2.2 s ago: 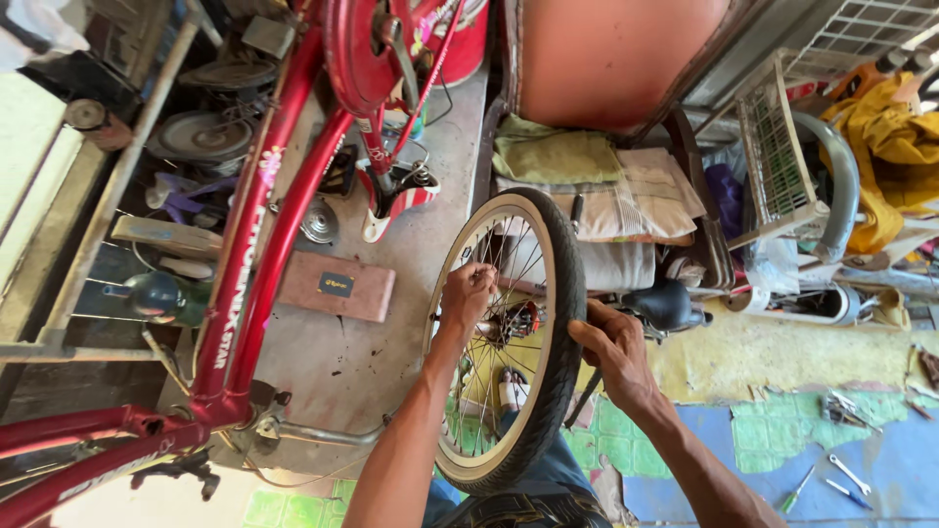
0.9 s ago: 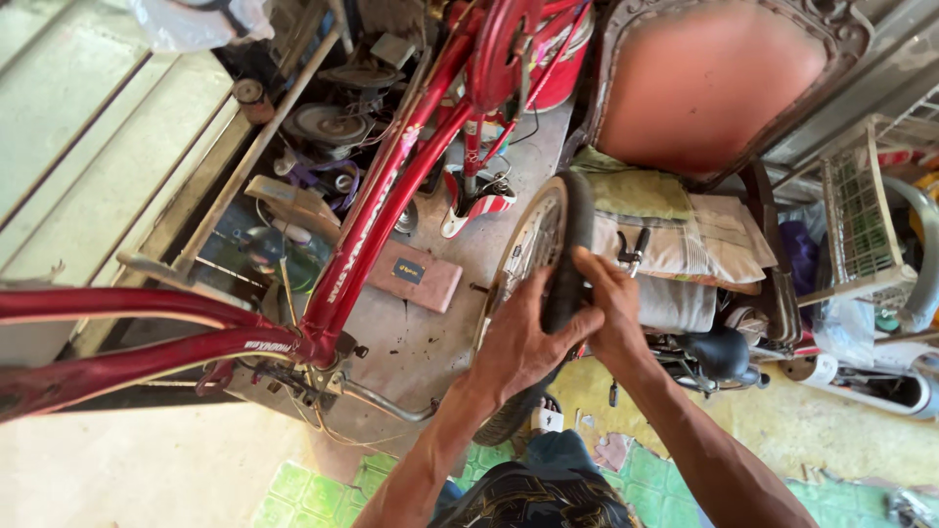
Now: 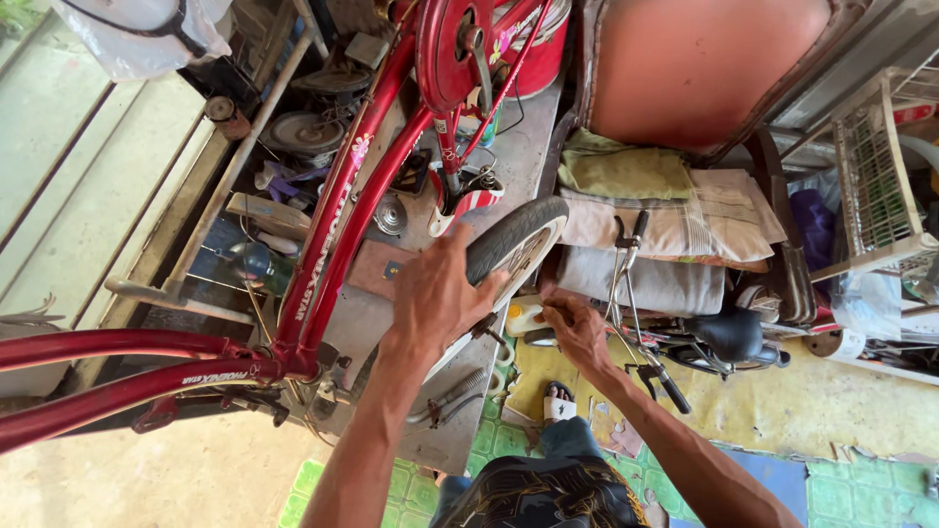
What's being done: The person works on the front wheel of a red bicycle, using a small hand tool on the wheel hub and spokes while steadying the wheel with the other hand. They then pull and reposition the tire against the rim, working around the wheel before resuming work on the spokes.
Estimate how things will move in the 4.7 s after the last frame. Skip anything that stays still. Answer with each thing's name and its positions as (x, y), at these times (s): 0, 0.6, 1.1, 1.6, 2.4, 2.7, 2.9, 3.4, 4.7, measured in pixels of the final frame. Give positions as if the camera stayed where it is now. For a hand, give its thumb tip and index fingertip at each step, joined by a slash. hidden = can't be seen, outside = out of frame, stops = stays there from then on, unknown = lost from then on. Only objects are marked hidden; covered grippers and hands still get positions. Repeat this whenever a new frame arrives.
small wire brush with thin dark handle: (563, 317) (547, 297) (532, 257) (513, 284) (500, 307) (501, 308) (507, 282) (511, 291) (524, 283)
left hand: (498, 274)/(462, 242) (476, 271)/(441, 244) (469, 266)/(429, 253) (472, 263)/(431, 248) (470, 262)/(428, 247) (469, 261)/(426, 242) (466, 263)/(425, 246) (477, 258)/(439, 246) (492, 259)/(456, 230)
right hand: (546, 308)/(544, 301) (543, 291)/(531, 282) (528, 259)/(515, 247) (516, 278)/(502, 266) (497, 305)/(476, 296) (500, 306)/(476, 292) (507, 300)/(479, 281) (519, 291)/(497, 269) (538, 288)/(510, 272)

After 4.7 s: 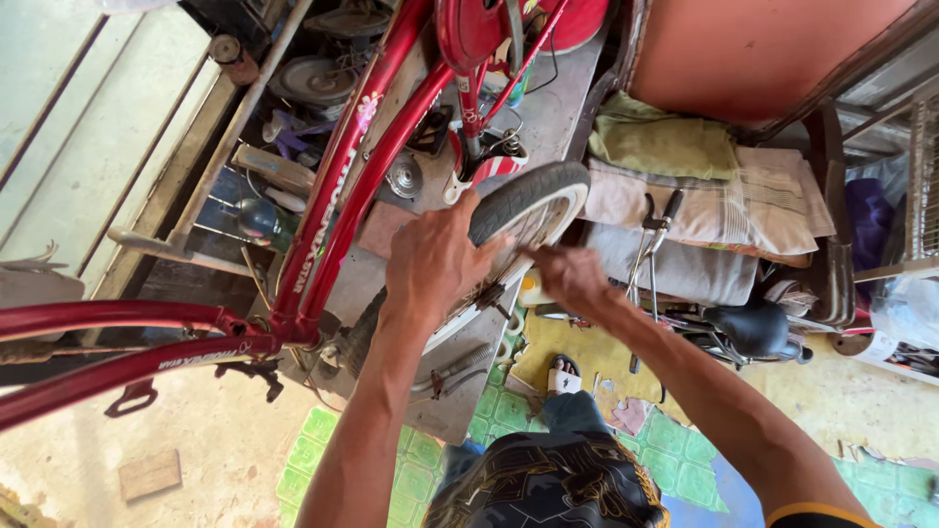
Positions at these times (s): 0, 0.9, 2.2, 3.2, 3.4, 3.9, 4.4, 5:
small wire brush with thin dark handle: (540, 260) (482, 309) (477, 306) (478, 325) (491, 313) (482, 307) stops
left hand: (506, 238)/(470, 203) (496, 184)/(453, 153) (496, 193)/(457, 164) (490, 191)/(451, 167) (492, 194)/(453, 166) (499, 197)/(462, 172) (516, 204)/(479, 172) (508, 203)/(468, 172)
right hand: (554, 266)/(525, 247) (479, 326)/(459, 295) (485, 313)/(463, 281) (484, 326)/(470, 294) (487, 313)/(480, 296) (475, 304)/(474, 289) (477, 310)/(469, 296) (471, 313)/(462, 303)

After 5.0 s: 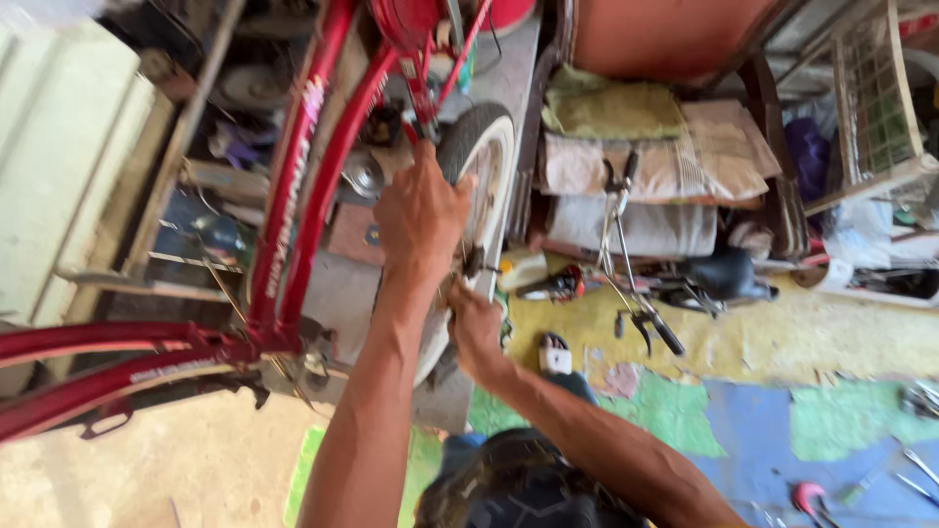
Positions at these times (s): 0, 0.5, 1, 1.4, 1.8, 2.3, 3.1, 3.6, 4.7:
bicycle wheel with black tire and white rim: (455, 249) (444, 249) (444, 248) (441, 247) (441, 245) (440, 245) (437, 246) (429, 243) (494, 247)
small wire brush with thin dark handle: (461, 293) (453, 280) (421, 345) (422, 334) (439, 328) (426, 354) (442, 319) (461, 321) hidden
left hand: (472, 180)/(428, 155) (459, 177)/(415, 149) (461, 178)/(420, 154) (457, 174)/(411, 154) (453, 170)/(409, 153) (453, 172)/(408, 152) (444, 176)/(394, 154) (430, 165)/(380, 141) (522, 164)/(476, 154)
right hand: (453, 299)/(442, 291) (453, 294)/(439, 263) (429, 338)/(405, 326) (437, 333)/(424, 324) (442, 339)/(421, 316) (435, 345)/(409, 328) (436, 341)/(408, 322) (457, 325)/(441, 309) (587, 314)/(597, 299)

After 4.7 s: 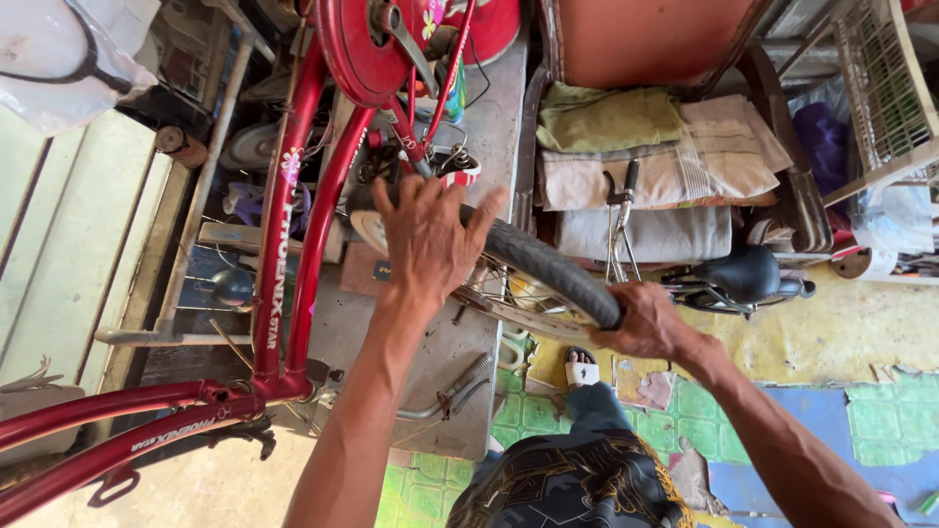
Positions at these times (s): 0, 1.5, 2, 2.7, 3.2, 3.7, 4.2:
bicycle wheel with black tire and white rim: (491, 276) (462, 280) (463, 284) (460, 287) (455, 290) stops
small wire brush with thin dark handle: hidden (565, 228) (546, 263) (545, 257) (571, 222) (541, 248) (540, 257)
left hand: (503, 198)/(463, 190) (516, 229)/(449, 235) (523, 231)/(455, 236) (517, 231)/(453, 240) (509, 230)/(443, 241) (502, 232)/(439, 245) (506, 237)/(441, 251)
right hand: (595, 333)/(605, 316) (558, 237)/(545, 222) (556, 264)/(544, 244) (561, 251)/(543, 239) (551, 261)/(548, 237) (542, 250)/(533, 244) (552, 248)/(535, 247)

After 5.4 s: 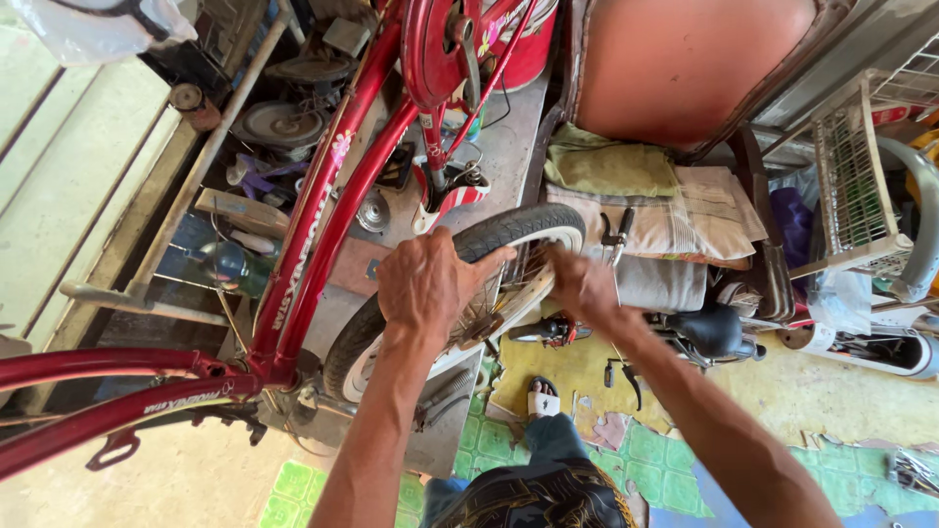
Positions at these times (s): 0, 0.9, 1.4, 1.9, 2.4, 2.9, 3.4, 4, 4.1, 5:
small wire brush with thin dark handle: (558, 260) (542, 300) (542, 313) (526, 311) (514, 333) (526, 304) (511, 335) (503, 325) (506, 321) (499, 318)
left hand: (510, 254)/(446, 257) (505, 255)/(437, 256) (501, 255)/(434, 256) (498, 253)/(429, 258) (493, 259)/(429, 258) (489, 259)/(425, 261) (490, 256)/(426, 255) (487, 259)/(421, 260) (487, 256)/(422, 260) (494, 259)/(429, 259)
right hand: (547, 280)/(533, 266) (546, 261)/(541, 254) (539, 261)/(529, 261) (524, 271)/(514, 271) (514, 280)/(510, 280) (524, 267)/(517, 271) (518, 293)/(512, 288) (515, 283)/(510, 285) (513, 293)/(507, 292) (513, 297)/(509, 296)

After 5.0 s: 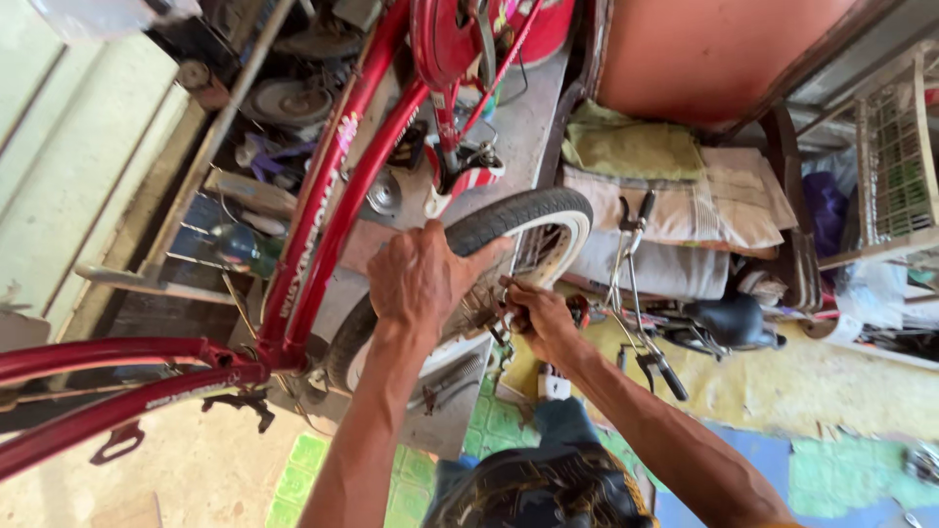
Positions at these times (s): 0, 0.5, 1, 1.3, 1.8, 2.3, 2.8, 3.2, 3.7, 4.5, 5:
small wire brush with thin dark handle: (511, 304) (553, 235) (537, 261) (528, 275) (513, 298) (554, 312) (531, 265) (533, 250) (530, 283) (510, 292) (531, 269)
left hand: (506, 247)/(440, 246) (519, 238)/(455, 243) (531, 245)/(461, 251) (552, 245)/(484, 244) (519, 241)/(455, 252) (473, 249)/(408, 258) (469, 254)/(400, 265) (468, 256)/(400, 270) (461, 267)/(392, 277) (464, 266)/(400, 270) (461, 261)/(397, 269)
right hand: (526, 283)/(522, 282) (562, 262)/(549, 227) (567, 254)/(559, 231) (555, 289)/(548, 273) (534, 299)/(516, 283) (542, 306)/(541, 298) (523, 282)/(506, 259) (525, 283)/(510, 261) (529, 292)/(521, 272) (522, 283)/(506, 259) (521, 284)/(508, 263)

